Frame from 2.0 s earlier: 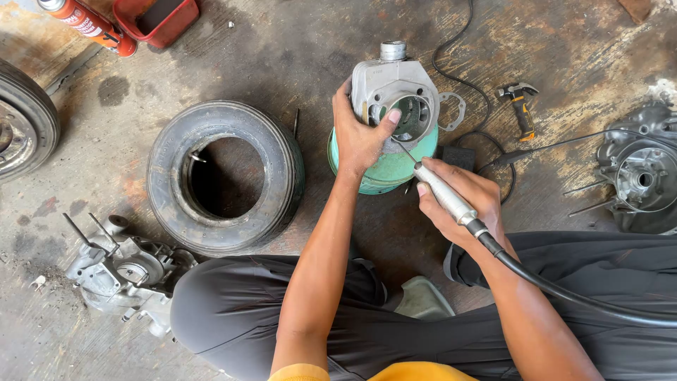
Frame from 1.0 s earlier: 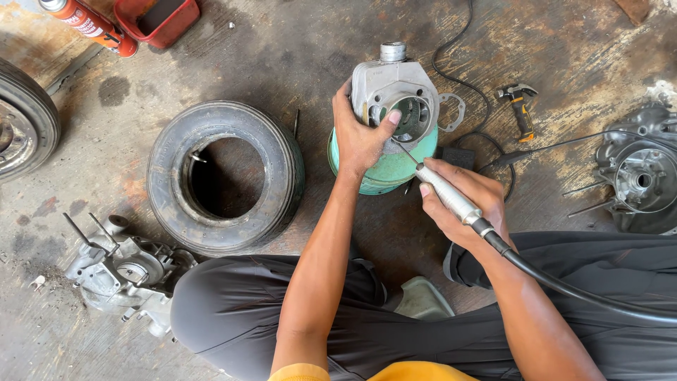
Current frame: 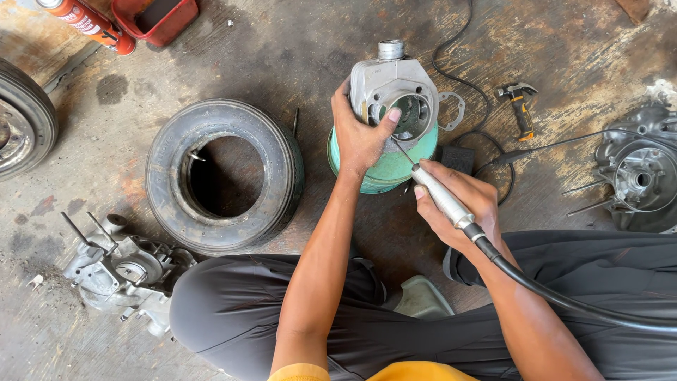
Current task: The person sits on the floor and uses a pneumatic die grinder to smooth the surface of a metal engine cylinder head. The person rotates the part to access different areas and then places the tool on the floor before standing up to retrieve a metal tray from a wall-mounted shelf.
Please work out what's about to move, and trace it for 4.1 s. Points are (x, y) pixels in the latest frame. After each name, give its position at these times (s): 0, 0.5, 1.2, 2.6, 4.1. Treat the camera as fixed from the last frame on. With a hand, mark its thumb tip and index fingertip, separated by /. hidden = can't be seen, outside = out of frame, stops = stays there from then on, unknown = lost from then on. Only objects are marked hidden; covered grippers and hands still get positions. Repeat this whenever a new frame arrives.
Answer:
gray metal engine cylinder: (395, 97) (394, 96) (393, 96) (404, 116) (417, 107)
silver die grinder with black hose: (443, 197) (441, 197) (439, 198) (557, 210) (570, 182)
left hand: (399, 116)/(355, 79) (400, 115)/(353, 79) (400, 115)/(353, 81) (392, 110)/(366, 91) (370, 147)/(364, 113)
right hand: (419, 186)/(422, 163) (418, 186)/(420, 163) (416, 186)/(416, 163) (527, 193)/(552, 155) (552, 167)/(552, 142)

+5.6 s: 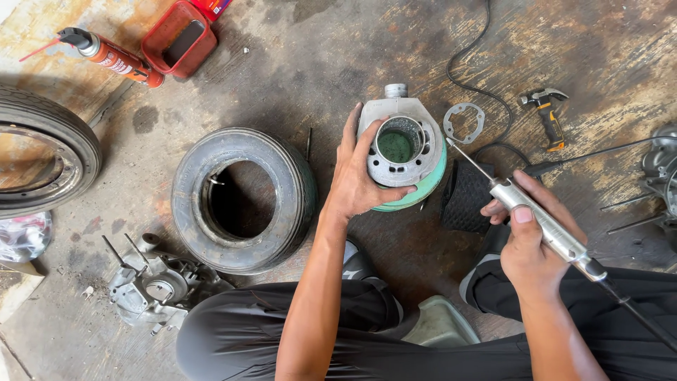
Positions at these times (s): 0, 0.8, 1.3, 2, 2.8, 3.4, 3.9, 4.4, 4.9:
gray metal engine cylinder: (399, 139) (400, 143) (387, 132) (383, 141) (389, 142) stops
silver die grinder with black hose: (540, 222) (556, 230) (542, 245) (479, 228) (475, 222) (480, 216) (478, 215) (476, 213) (473, 212)
left hand: (406, 194)/(384, 120) (422, 193)/(398, 135) (401, 184)/(390, 123) (397, 190)/(388, 133) (398, 190)/(395, 134) stops
right hand: (518, 208)/(520, 176) (529, 216)/(528, 182) (501, 236)/(504, 204) (448, 217)/(451, 196) (447, 213)/(448, 192) (451, 210)/(453, 190) (449, 211)/(452, 189) (448, 208)/(449, 188) (444, 208)/(447, 187)

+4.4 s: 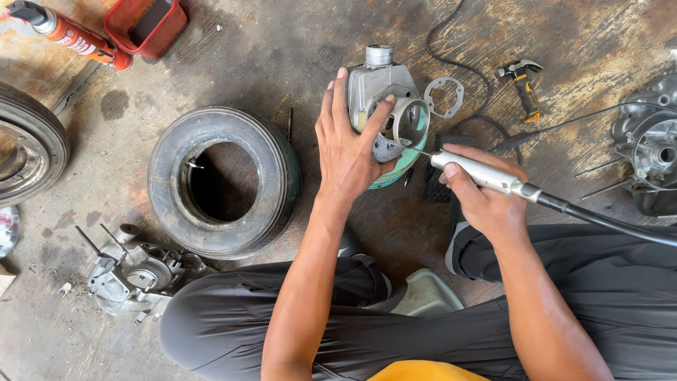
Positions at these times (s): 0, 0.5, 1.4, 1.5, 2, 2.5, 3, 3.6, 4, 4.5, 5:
silver die grinder with black hose: (478, 173) (475, 172) (491, 184) (490, 181) (481, 174) (482, 173) (483, 169) (487, 167) (482, 166) stops
right hand: (449, 169)/(449, 149) (445, 170)/(447, 148) (459, 181)/(459, 159) (460, 179)/(459, 157) (454, 172)/(452, 151) (454, 170)/(453, 150) (457, 167)/(454, 148) (460, 162)/(456, 146) (455, 164)/(452, 145) stops

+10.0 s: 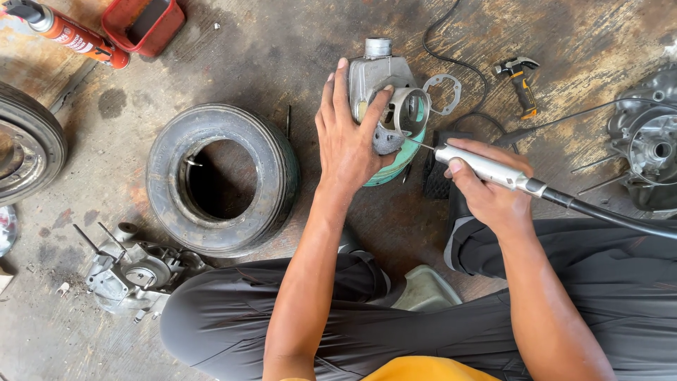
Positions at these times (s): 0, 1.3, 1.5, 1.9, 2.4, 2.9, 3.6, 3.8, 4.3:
silver die grinder with black hose: (482, 167) (483, 168) (480, 167) (483, 168) (509, 178) (485, 174) (484, 170) stops
right hand: (454, 165)/(454, 144) (453, 166)/(455, 143) (451, 166)/(453, 143) (454, 167)/(456, 144) (480, 176)/(480, 152) (455, 169)/(457, 147) stops

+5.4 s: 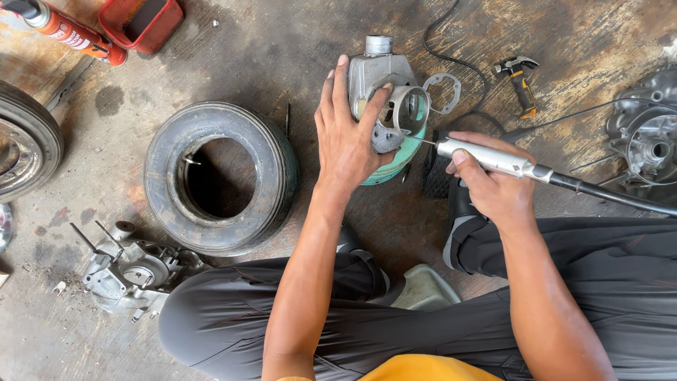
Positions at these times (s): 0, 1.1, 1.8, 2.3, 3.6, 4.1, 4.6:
gray metal engine cylinder: (384, 96) (384, 96) (380, 96) (382, 95) (383, 95) (383, 96) (360, 97)
silver die grinder with black hose: (486, 158) (476, 160) (492, 165) (485, 160) (480, 160) (482, 160) (533, 180)
left hand: (390, 154)/(388, 87) (389, 152)/(388, 87) (390, 153)/(384, 86) (388, 155)/(385, 87) (388, 154)/(387, 87) (389, 153)/(386, 88) (376, 153)/(357, 86)
right hand: (458, 157)/(456, 139) (446, 160)/(447, 138) (465, 165)/(463, 143) (454, 160)/(454, 139) (451, 159)/(451, 138) (453, 160)/(454, 139) (498, 176)/(495, 152)

